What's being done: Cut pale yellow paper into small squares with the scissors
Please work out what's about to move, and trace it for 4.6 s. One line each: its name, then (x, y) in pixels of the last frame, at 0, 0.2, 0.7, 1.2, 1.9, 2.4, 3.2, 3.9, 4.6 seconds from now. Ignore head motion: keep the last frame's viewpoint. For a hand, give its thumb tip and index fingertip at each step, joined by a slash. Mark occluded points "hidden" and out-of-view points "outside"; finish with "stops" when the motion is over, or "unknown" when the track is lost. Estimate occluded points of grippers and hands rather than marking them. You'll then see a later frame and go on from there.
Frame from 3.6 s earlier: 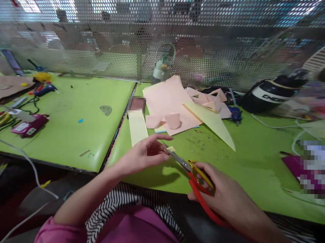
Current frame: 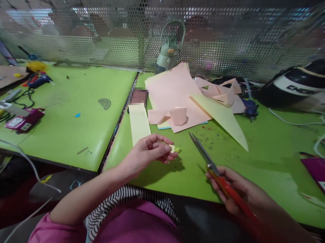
scissors with red and yellow handles: hidden (207, 174) (215, 156) (225, 150) (237, 155) stops
small pale yellow paper pieces: (172, 148) (170, 149) (172, 153) (177, 146) (182, 149) (183, 147) (188, 160) (188, 161) (182, 151)
left hand: (173, 146)/(172, 144) (171, 147)/(170, 144) (174, 154)/(170, 151) (181, 147)/(172, 148) (186, 148)/(177, 147) (186, 149)/(180, 146) (189, 164)/(191, 157) (187, 167)/(192, 158) (183, 151)/(183, 146)

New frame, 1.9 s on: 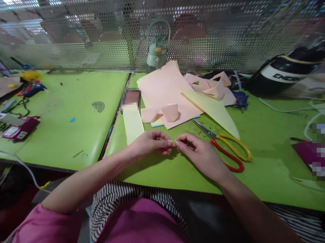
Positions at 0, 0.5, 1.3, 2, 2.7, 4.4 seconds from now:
small pale yellow paper pieces: (174, 143) (174, 141) (179, 153) (179, 154) (173, 145) (153, 133)
left hand: (177, 142)/(170, 141) (177, 142)/(171, 141) (180, 157)/(182, 150) (178, 159)/(183, 151) (173, 145)/(173, 140) (152, 132)/(155, 126)
right hand: (176, 140)/(175, 145) (173, 143)/(175, 145) (176, 153)/(176, 156) (175, 155)/(177, 159) (203, 143)/(202, 138) unknown

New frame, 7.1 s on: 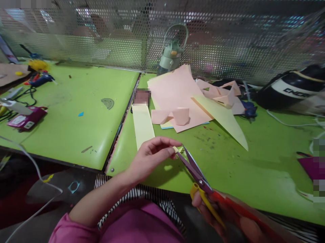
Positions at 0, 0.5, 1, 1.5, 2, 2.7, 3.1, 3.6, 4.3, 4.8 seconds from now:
small pale yellow paper pieces: (177, 149) (178, 152) (179, 153) (182, 152) (182, 154) (181, 154) (183, 157) (182, 161) (187, 161) (190, 171)
left hand: (176, 148)/(179, 146) (178, 152)/(174, 128) (177, 151)/(177, 139) (180, 146)/(186, 148) (182, 147)/(184, 147) (176, 164)/(172, 161) (178, 153)/(180, 151) (184, 160)/(184, 151) (187, 166)/(194, 156) (191, 174)/(185, 167)

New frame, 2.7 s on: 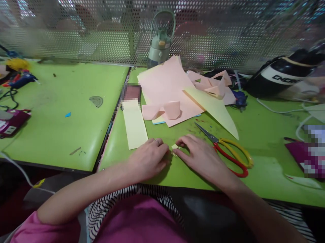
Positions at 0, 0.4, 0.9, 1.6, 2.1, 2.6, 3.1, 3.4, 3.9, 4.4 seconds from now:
small pale yellow paper pieces: (174, 148) (173, 151) (172, 155) (177, 154) (179, 164) (175, 155) (177, 159) (178, 159) (179, 157) (177, 152)
left hand: (168, 158)/(165, 155) (169, 147)/(171, 145) (173, 154)/(174, 145) (177, 160)/(184, 149) (179, 167)/(174, 161) (179, 160)/(176, 152) (175, 163)/(171, 146) (176, 162)/(172, 144) (180, 160)/(174, 145) (174, 154)/(176, 151)
right hand: (175, 147)/(177, 146) (176, 149)/(178, 152) (173, 155)/(176, 158) (176, 156)/(179, 155) (180, 161)/(185, 161) (175, 153)/(181, 155) (177, 167)/(170, 153) (177, 161)/(173, 156) (179, 153)/(184, 157) (175, 147)/(180, 153)

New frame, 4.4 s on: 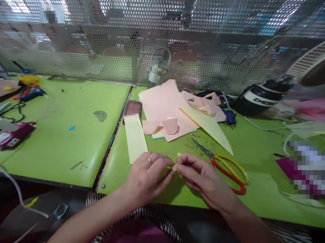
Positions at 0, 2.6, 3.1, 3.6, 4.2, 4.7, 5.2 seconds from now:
scissors with red and yellow handles: (218, 162) hidden (196, 192) (200, 192) (204, 190) (205, 192) (211, 191)
small pale yellow paper pieces: (175, 167) (166, 159) (166, 159) (170, 160) (176, 156) (177, 158) (179, 161)
left hand: (173, 170)/(174, 166) (167, 160)/(161, 163) (168, 160)/(161, 162) (173, 158)/(166, 160) (177, 154)/(172, 157) (178, 157)/(173, 158) (182, 162)/(179, 165)

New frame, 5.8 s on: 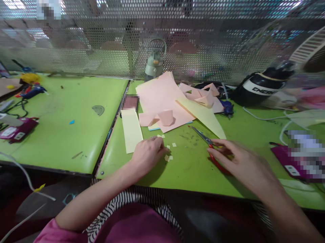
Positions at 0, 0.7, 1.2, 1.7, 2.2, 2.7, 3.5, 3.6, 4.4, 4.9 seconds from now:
wide pale yellow paper strip: (132, 130) (130, 126) (131, 128) (134, 133) (122, 127) stops
folded pink paper strip: (157, 119) (157, 119) (157, 119) (154, 121) (154, 120) (160, 123) (161, 125) (161, 125) (162, 125) (163, 123)
left hand: (166, 148)/(164, 150) (140, 149)/(142, 142) (130, 128)/(132, 120) (135, 117)/(138, 111) (143, 116)/(140, 116) (151, 122)/(151, 120) (153, 123)/(152, 122) (154, 123)/(152, 123) (154, 123)/(153, 121) (152, 124)/(153, 119)
right hand: (209, 146)/(210, 142) (167, 113)/(171, 107) (165, 127)/(167, 128) (157, 154)/(157, 156) (154, 129)/(159, 129) (152, 125)/(156, 125) (155, 123)/(154, 122) (154, 123)/(155, 123) (157, 124)/(157, 126) (156, 125)/(158, 128)

